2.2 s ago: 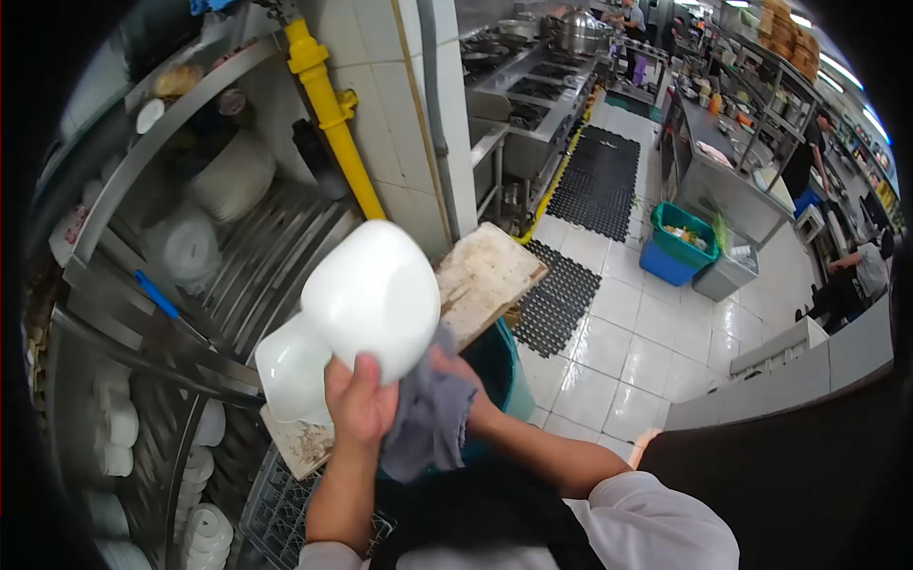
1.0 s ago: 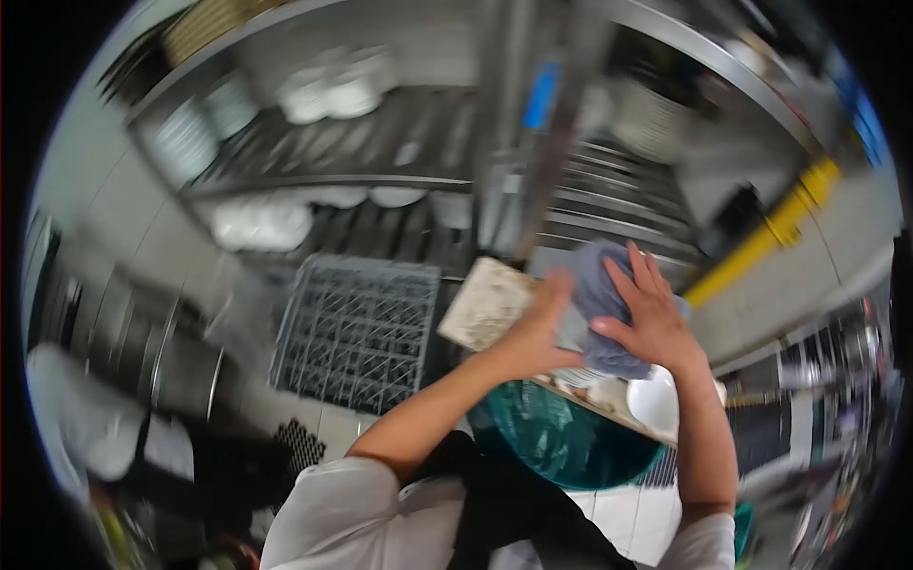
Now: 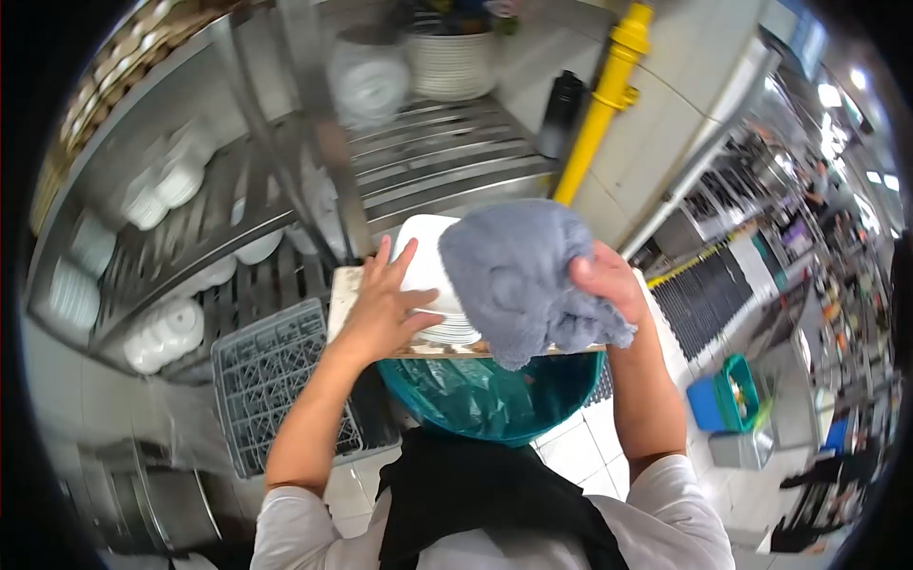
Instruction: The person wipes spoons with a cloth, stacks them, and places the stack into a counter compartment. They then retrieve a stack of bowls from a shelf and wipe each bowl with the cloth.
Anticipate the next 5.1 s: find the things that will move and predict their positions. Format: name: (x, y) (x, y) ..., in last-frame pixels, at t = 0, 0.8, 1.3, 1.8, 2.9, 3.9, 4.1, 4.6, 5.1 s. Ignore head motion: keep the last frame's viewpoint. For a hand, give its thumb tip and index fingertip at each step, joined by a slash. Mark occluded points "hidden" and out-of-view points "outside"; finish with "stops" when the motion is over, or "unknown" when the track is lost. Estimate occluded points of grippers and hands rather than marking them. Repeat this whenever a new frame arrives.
gray cloth: (525, 278) (546, 283) (516, 400) (595, 429) (442, 279) (519, 284) (615, 260) (565, 417) (605, 409)
white square bowl: (425, 256) (518, 268) (582, 278) (561, 303) (568, 304) (568, 304) (568, 304) hidden hidden
white square bowl: hidden hidden (450, 262) (450, 262) (450, 262) (518, 275) (537, 279) (586, 297) (564, 301)
left hand: (433, 316)/(431, 288) (504, 347)/(513, 338) (568, 311)/(578, 300) (557, 343)/(562, 327) (444, 318)/(378, 248) (485, 306)/(485, 296) (518, 338)/(519, 314) (579, 338)/(581, 331) (557, 347)/(561, 336)
right hand: (581, 259)/(532, 241) (496, 354)/(574, 266) (547, 354)/(518, 342) (619, 420)/(595, 407) (435, 328)/(435, 275) (477, 357)/(541, 278) (600, 272)/(591, 243) (574, 416)/(556, 403) (629, 423)/(604, 388)

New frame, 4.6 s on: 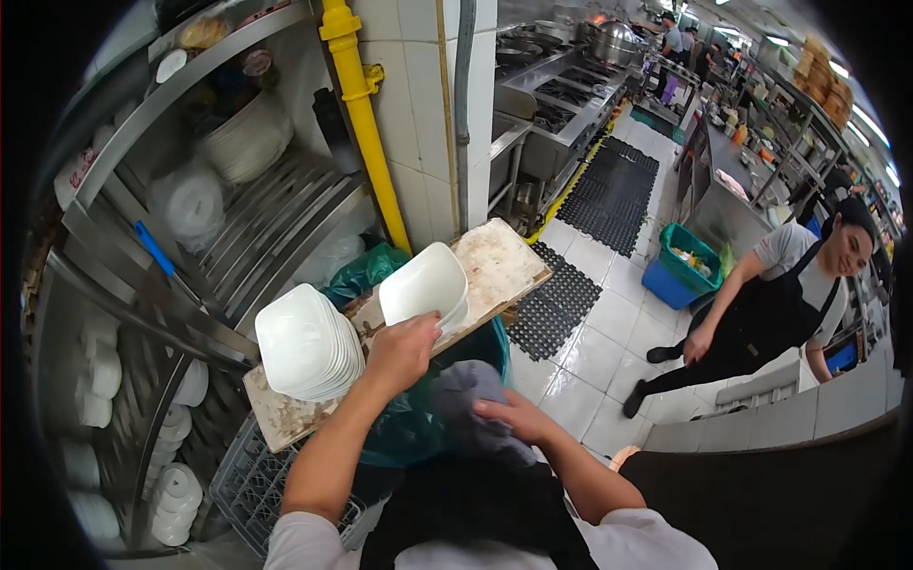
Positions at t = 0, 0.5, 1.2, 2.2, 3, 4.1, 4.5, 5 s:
gray cloth: (474, 406) (487, 387) (280, 325) (417, 353) (342, 278) (489, 394) (307, 329) (293, 328)
white square bowl: (298, 336) (298, 336) hidden (298, 331) (305, 355) (416, 295) stops
left hand: (435, 330)/(434, 322) (436, 343)/(434, 331) (312, 382)/(247, 355) (306, 387)/(305, 353) (332, 414)/(342, 401) (442, 337)/(443, 314) (332, 401)/(286, 374) (320, 379)/(245, 362)
right hand: (475, 403)/(462, 395) (510, 394)/(484, 364) (291, 379)/(283, 328) (448, 379)/(414, 353) (340, 273)/(324, 259) (511, 389)/(492, 371) (315, 361)/(305, 303) (297, 389)/(289, 335)

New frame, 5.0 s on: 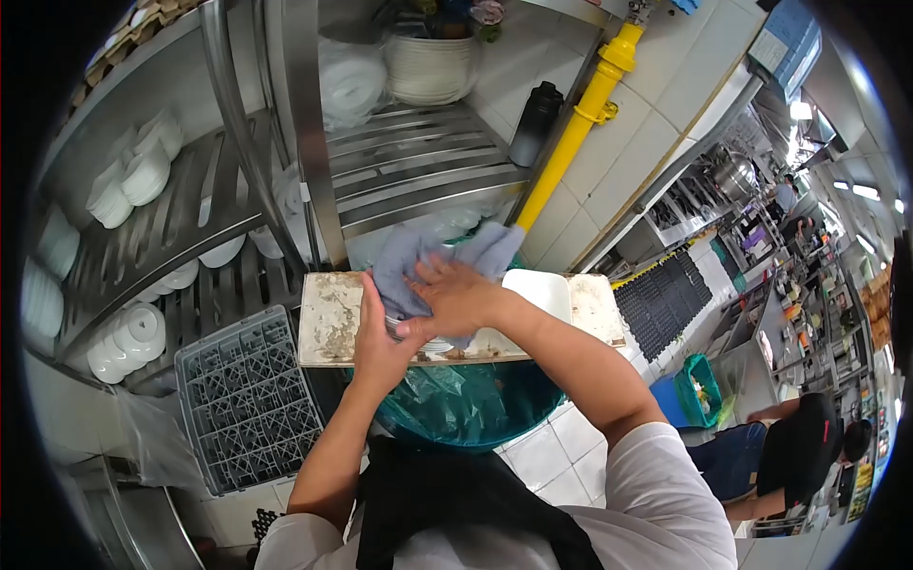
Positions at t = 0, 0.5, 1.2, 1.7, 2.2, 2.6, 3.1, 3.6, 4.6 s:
gray cloth: (428, 268) (438, 283) (581, 380) (599, 379) (572, 277) (519, 406) (615, 425) (609, 403) (590, 393)
white square bowl: hidden hidden (441, 284) (438, 273) (518, 340) (550, 261) (543, 307) stops
left hand: (428, 329)/(361, 268) (420, 328)/(379, 271) (418, 329)/(424, 317) (426, 320)/(430, 311) (530, 375)/(535, 361) (547, 305)/(549, 296) (538, 347)/(545, 339) (516, 350)/(487, 313) (476, 403)/(475, 382)
right hand: (404, 326)/(410, 270) (454, 311)/(443, 283) (612, 387)/(586, 359) (620, 404)/(592, 368) (571, 287)/(577, 252) (538, 396)/(520, 383) (635, 403)/(617, 398) (627, 380)/(611, 376) (610, 387)/(597, 369)

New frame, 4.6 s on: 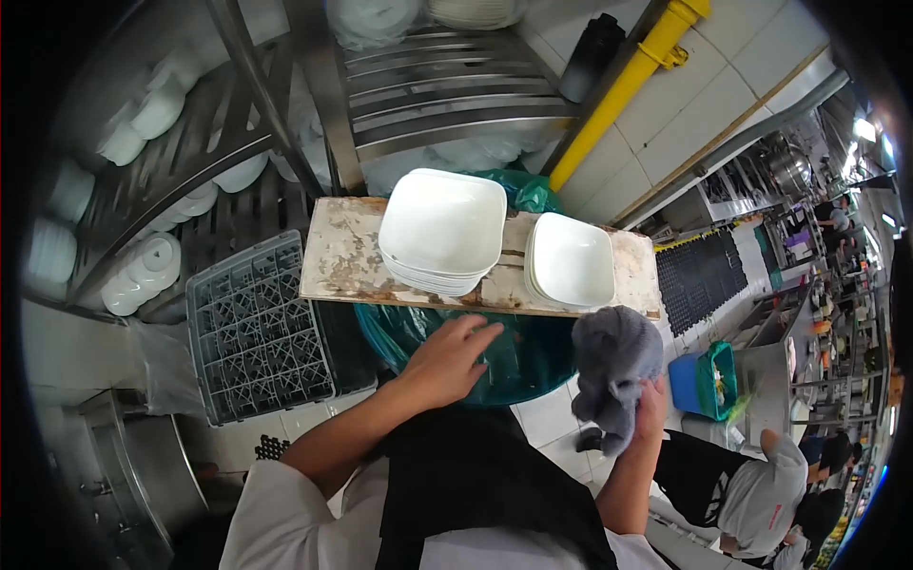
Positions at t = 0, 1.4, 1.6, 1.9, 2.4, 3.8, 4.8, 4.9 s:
gray cloth: (615, 370) (641, 433) (634, 448) (616, 446) (473, 284) (605, 408) (456, 213) (452, 217)
white square bowl: (442, 222) (442, 222) (455, 221) (458, 218) (472, 168) (579, 257) stops
left hand: (487, 359)/(488, 335) (417, 273)/(418, 252) (418, 280)/(424, 263) (431, 281)/(450, 253) (413, 264)/(431, 227) (565, 305)/(575, 279) (439, 275)/(402, 219) (435, 273)/(405, 220)
right hand: (637, 369)/(627, 344) (635, 425)/(633, 404) (637, 447)/(634, 436) (644, 445)/(641, 413) (469, 396)/(530, 283) (624, 405)/(612, 382) (423, 268)/(435, 212) (423, 281)/(431, 226)

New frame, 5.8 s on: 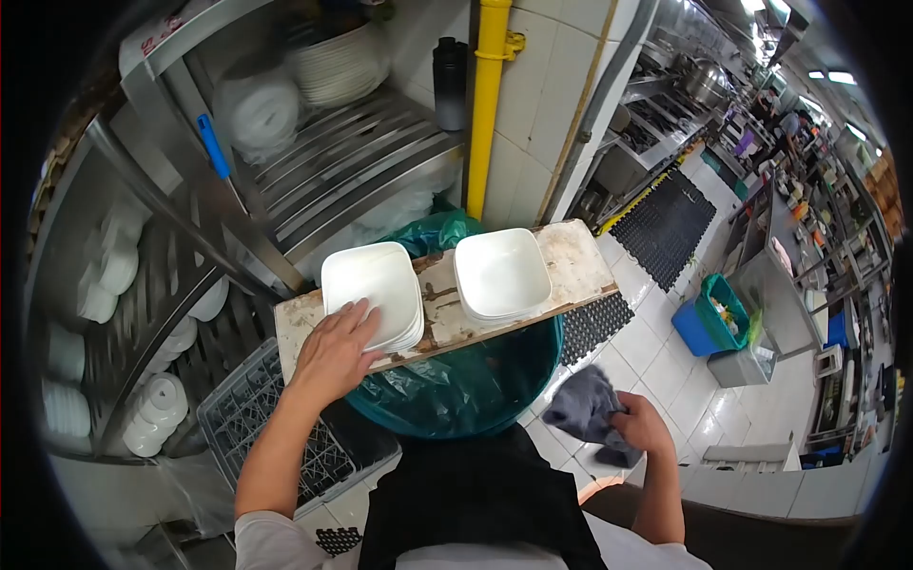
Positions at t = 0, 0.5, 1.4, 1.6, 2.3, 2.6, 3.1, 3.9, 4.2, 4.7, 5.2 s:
gray cloth: (589, 413) (532, 337) (499, 414) (558, 420) (521, 418) (385, 308) (351, 319) (540, 408) (521, 405) (411, 272) (463, 420)
white square bowl: (369, 291) (373, 297) (473, 283) (510, 264) stops
white square bowl: hidden hidden (364, 289) (364, 289) (364, 289) (364, 289) (364, 289) (371, 295) (389, 305) (368, 345) (444, 286)
left hand: (376, 352)/(375, 319) (373, 340)/(384, 316) (473, 342)/(476, 305) (519, 313)/(522, 290) (484, 329)/(476, 280) (364, 339)/(310, 300) (376, 342)/(321, 302) (379, 353)/(377, 335) (378, 345)/(381, 332) (373, 404)/(378, 373) (432, 340)/(442, 319)
right hand: (615, 422)/(605, 406) (533, 446)/(524, 380) (508, 387)/(490, 378) (573, 399)/(555, 389) (566, 430)/(529, 400) (379, 300)/(380, 247) (370, 351)/(349, 293) (565, 420)/(535, 361) (538, 421)/(520, 378) (391, 266)/(394, 226) (444, 373)/(429, 375)

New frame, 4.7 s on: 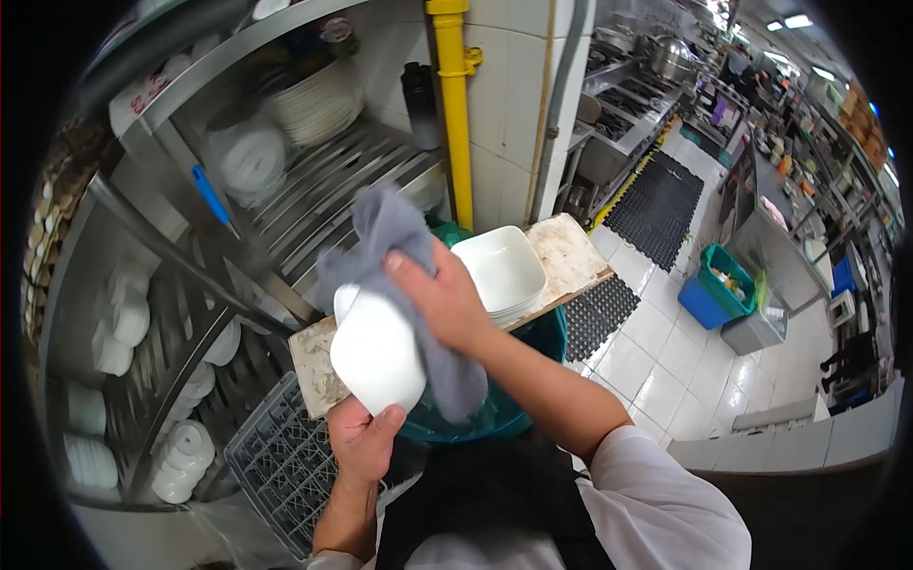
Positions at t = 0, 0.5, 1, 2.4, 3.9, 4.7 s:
gray cloth: (407, 278) (480, 416) (566, 410) (373, 334) (341, 307) (549, 380)
white square bowl: (378, 351) (441, 289) (495, 266) (508, 268) stops
white square bowl: (372, 306) (372, 306) (372, 306) (372, 306) (360, 366) (486, 255)
left hand: (389, 404)/(391, 376) (435, 339)/(443, 319) (512, 306)/(515, 295) (394, 357)/(325, 324) (379, 395)/(389, 384) (498, 299)/(498, 281)
right hand: (387, 273)/(386, 241) (455, 373)/(442, 379) (584, 394)/(558, 378) (394, 365)/(374, 336) (359, 338)/(358, 275) (554, 366)/(528, 361)

